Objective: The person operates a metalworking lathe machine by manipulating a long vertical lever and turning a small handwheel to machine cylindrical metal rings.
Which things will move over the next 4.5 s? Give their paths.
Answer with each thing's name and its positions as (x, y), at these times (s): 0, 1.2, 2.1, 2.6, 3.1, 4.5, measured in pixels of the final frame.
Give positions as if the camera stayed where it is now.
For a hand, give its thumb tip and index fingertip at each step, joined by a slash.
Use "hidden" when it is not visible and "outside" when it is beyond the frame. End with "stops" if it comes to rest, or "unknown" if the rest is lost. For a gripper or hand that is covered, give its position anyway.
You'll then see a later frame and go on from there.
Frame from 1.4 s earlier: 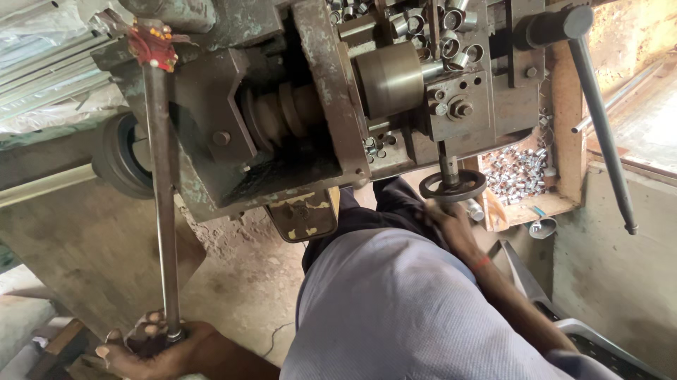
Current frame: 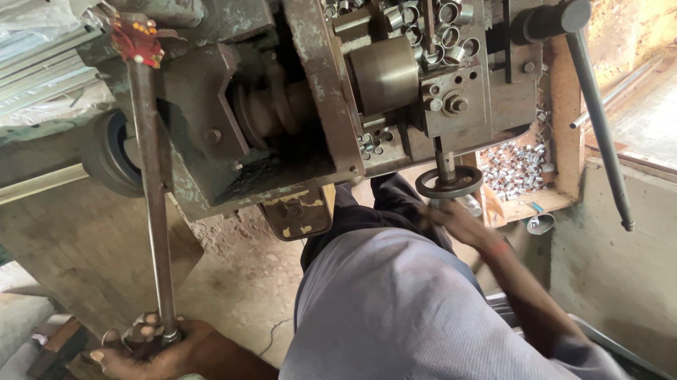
left hand: (141, 316)/(93, 349) (142, 317)/(101, 347) (150, 320)/(102, 355) (150, 324)/(115, 356) (144, 314)/(99, 346) (143, 323)/(95, 350)
right hand: (427, 210)/(429, 226) (494, 180)/(461, 184) (464, 180)/(461, 187) (442, 193)/(438, 183) (428, 201)/(431, 188) (468, 191)/(457, 199)

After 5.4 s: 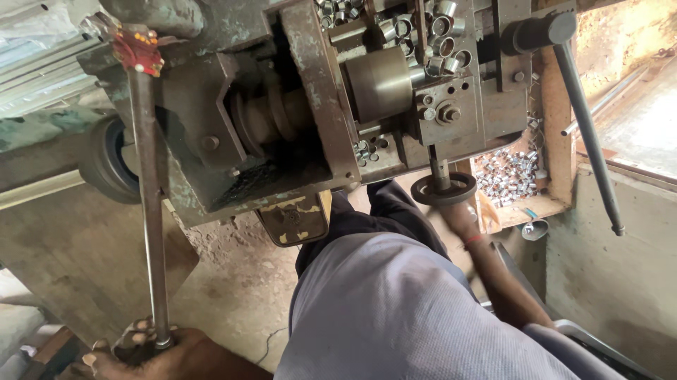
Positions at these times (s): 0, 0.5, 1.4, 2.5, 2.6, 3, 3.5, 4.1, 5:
left hand: (134, 326)/(91, 356) (142, 319)/(97, 351) (157, 323)/(100, 357) (140, 318)/(105, 352) (141, 323)/(98, 350) (140, 318)/(95, 350) (145, 325)/(108, 355) (149, 328)/(102, 365) (141, 325)/(96, 353)
right hand: (428, 191)/(427, 191) (487, 187)/(456, 191) (453, 198)/(451, 196) (423, 203)/(421, 207) (450, 197)/(437, 205) (498, 187)/(463, 206) (426, 199)/(428, 211) (439, 197)/(430, 188) (473, 192)/(447, 198)

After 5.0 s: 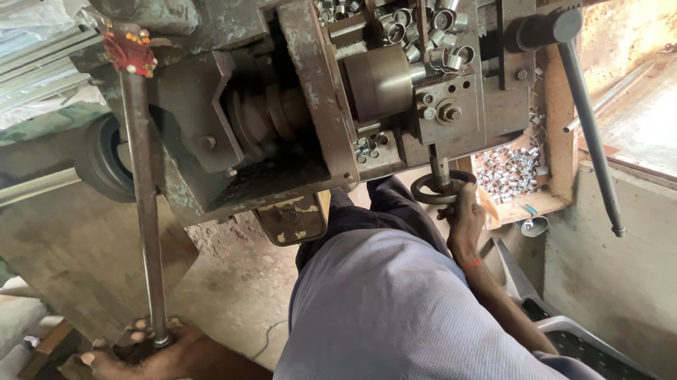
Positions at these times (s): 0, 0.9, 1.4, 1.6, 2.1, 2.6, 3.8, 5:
left hand: (136, 324)/(91, 353) (146, 324)/(96, 358) (140, 333)/(93, 369) (140, 326)/(96, 362) (136, 324)/(88, 359) (138, 325)/(88, 359) (143, 341)/(99, 368) (154, 321)/(95, 358)
right hand: (471, 187)/(445, 193) (409, 196)/(408, 196) (419, 195)/(417, 187) (435, 188)/(431, 184) (419, 197)/(419, 196) (483, 183)/(454, 204) (437, 189)/(430, 183) (491, 183)/(454, 195)

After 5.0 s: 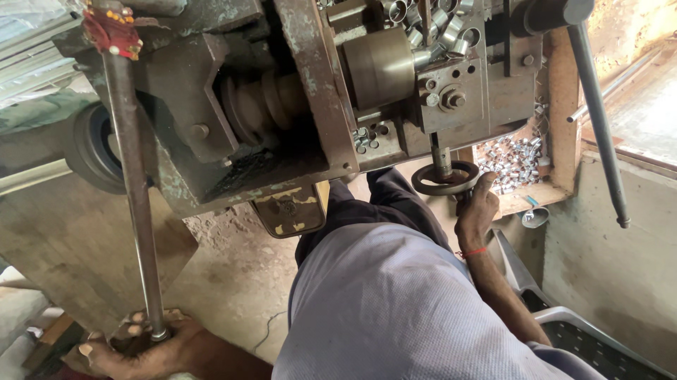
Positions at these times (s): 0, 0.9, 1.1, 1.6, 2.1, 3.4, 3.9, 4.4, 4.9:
left hand: (151, 310)/(90, 346) (143, 317)/(89, 352) (142, 323)/(94, 360) (139, 314)/(80, 351) (139, 319)/(88, 351) (141, 320)/(89, 350) (134, 316)/(83, 350) (136, 315)/(89, 345) (133, 320)/(86, 348)
right hand: (494, 175)/(457, 188) (451, 199)/(444, 208) (435, 186)/(429, 178) (461, 189)/(455, 183) (480, 178)/(449, 184) (431, 189)/(430, 175) (464, 186)/(453, 179) (482, 178)/(451, 181) (496, 173)/(467, 200)

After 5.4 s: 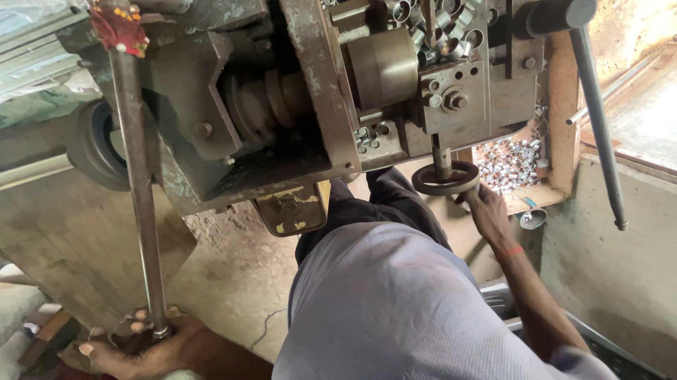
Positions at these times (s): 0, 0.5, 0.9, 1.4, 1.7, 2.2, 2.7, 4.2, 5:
left hand: (133, 313)/(79, 347) (135, 312)/(85, 350) (141, 311)/(90, 346) (144, 304)/(83, 341) (148, 307)/(87, 341) (137, 313)/(92, 342) (145, 317)/(105, 337) (139, 316)/(93, 341) (149, 314)/(100, 348)
right hand: (463, 192)/(453, 197) (418, 190)/(423, 189) (429, 189)/(432, 179) (493, 178)/(458, 179) (498, 176)/(465, 197) (428, 181)/(428, 183) (444, 184)/(435, 177) (501, 173)/(465, 196) (424, 192)/(424, 186)

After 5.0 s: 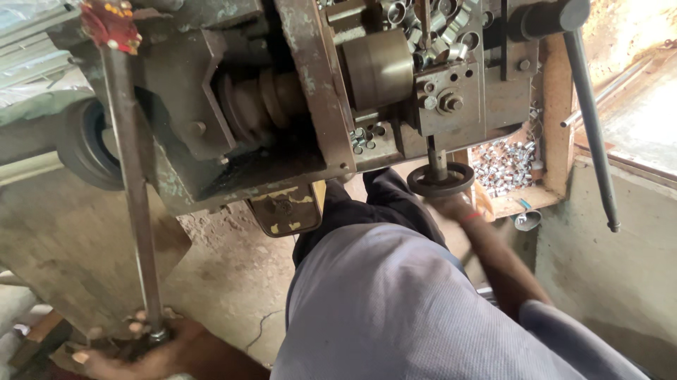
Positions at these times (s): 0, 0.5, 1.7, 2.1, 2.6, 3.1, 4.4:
left hand: (137, 315)/(86, 350) (126, 310)/(66, 351) (131, 315)/(78, 346) (133, 315)/(77, 349) (131, 318)/(78, 352) (128, 313)/(79, 346) (126, 315)/(71, 349)
right hand: (417, 191)/(417, 184) (459, 190)/(452, 187) (474, 176)/(448, 199) (453, 185)/(447, 190) (432, 186)/(423, 181) (417, 189)/(416, 186) (444, 183)/(441, 188)

